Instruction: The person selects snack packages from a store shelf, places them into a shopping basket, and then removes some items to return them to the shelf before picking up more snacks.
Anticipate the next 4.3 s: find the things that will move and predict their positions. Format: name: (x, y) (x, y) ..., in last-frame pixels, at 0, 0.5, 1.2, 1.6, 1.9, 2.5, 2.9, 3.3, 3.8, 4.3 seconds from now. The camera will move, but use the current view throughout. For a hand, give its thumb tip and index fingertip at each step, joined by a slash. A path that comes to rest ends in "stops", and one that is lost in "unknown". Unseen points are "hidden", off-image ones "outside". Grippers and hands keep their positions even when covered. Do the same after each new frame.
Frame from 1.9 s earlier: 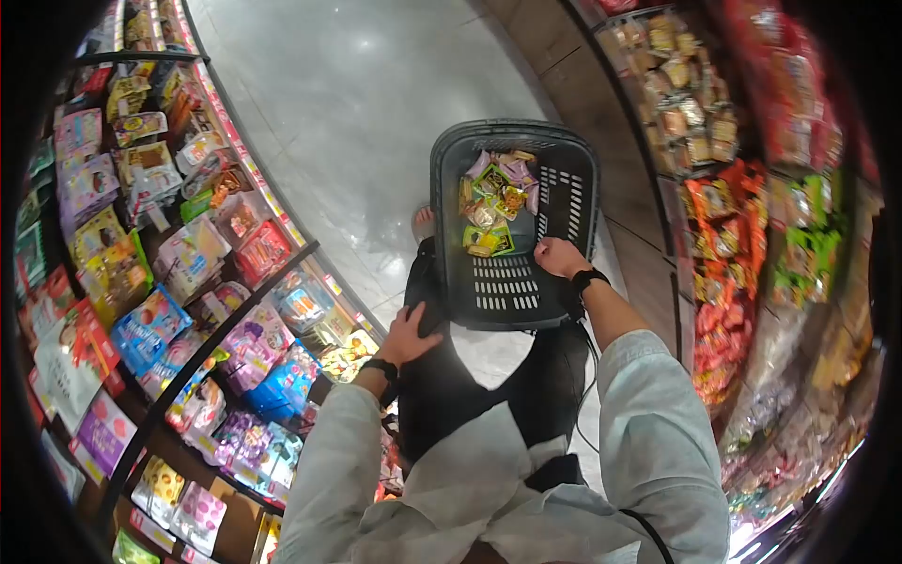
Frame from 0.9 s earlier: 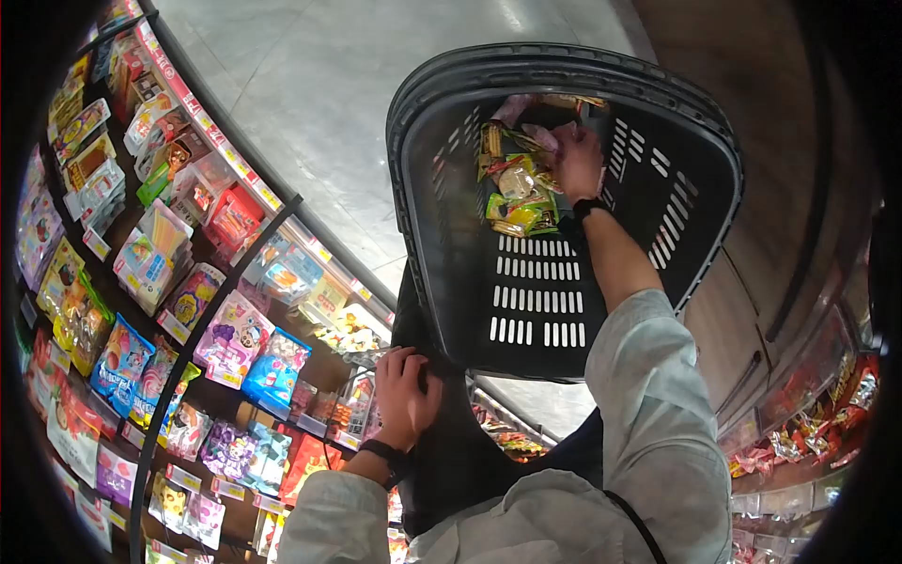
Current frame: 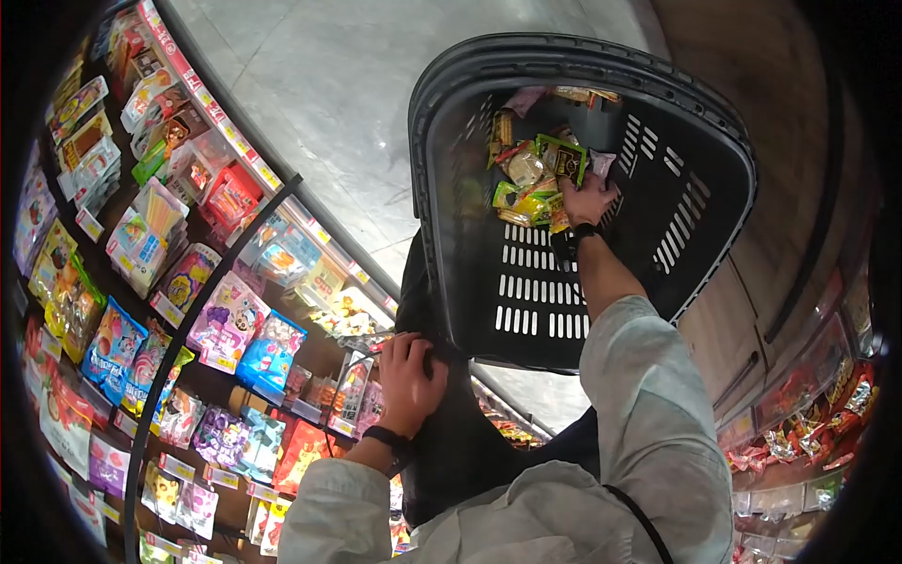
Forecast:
green and black snack packet: (562, 158) (559, 139) (601, 138) (684, 545) hidden outside outside outside outside outside
light purple snack packet: (600, 166) (595, 162) (584, 192) (620, 323) hidden outside outside outside outside outside
left hand: (434, 360)/(429, 348) (434, 360)/(430, 347) (430, 359)/(426, 348) (415, 360)/(405, 345) (412, 439)/(402, 384) outside outside outside outside outside
right hand: (565, 180)/(589, 173) (553, 163)/(584, 160) (589, 161)/(589, 158) (628, 254)/(619, 232) outside outside outside outside outside outside

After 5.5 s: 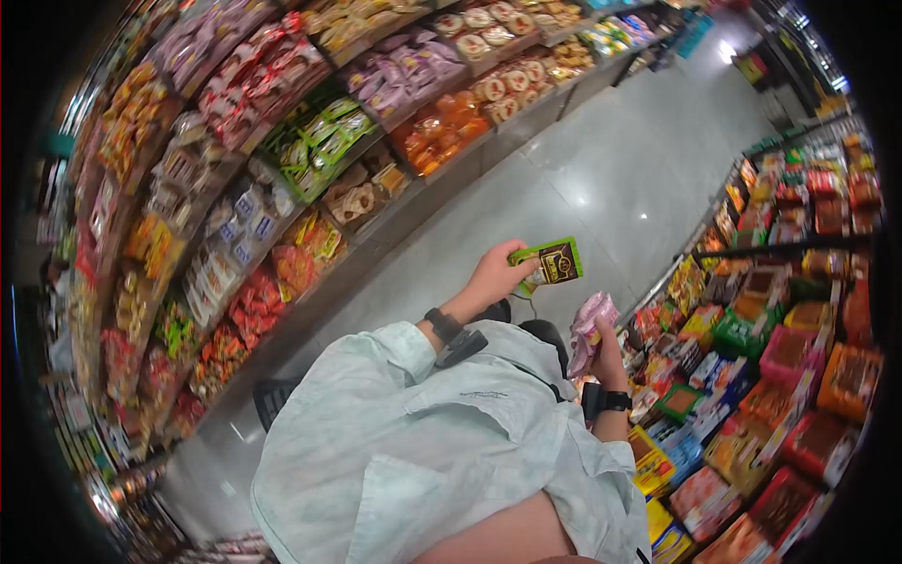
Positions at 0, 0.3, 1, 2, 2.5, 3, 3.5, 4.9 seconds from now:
green and black snack packet: (547, 264) (500, 255) (399, 261) (291, 155) hidden hidden hidden hidden
light purple snack packet: (589, 329) (584, 295) (598, 277) (554, 167) (482, 37) (558, 58) (485, 43) (414, 40)
light purple snack packet with barcode: hidden hidden hidden hidden (480, 16) (561, 40) (524, 40) (467, 21)
left hand: (536, 265)/(530, 262) (485, 266)/(475, 261) (395, 273)/(397, 273) (307, 161)/(282, 157) (423, 76)/(416, 66) (567, 63)/(553, 55) (490, 42)/(480, 41) (426, 32)/(411, 40)
right hand: (598, 320)/(585, 321) (580, 278)/(570, 292) (586, 280)/(591, 288) (542, 156)/(545, 167) (470, 46)/(479, 37) (558, 68)/(557, 52) (524, 53)/(521, 45) (475, 26)/(465, 25)

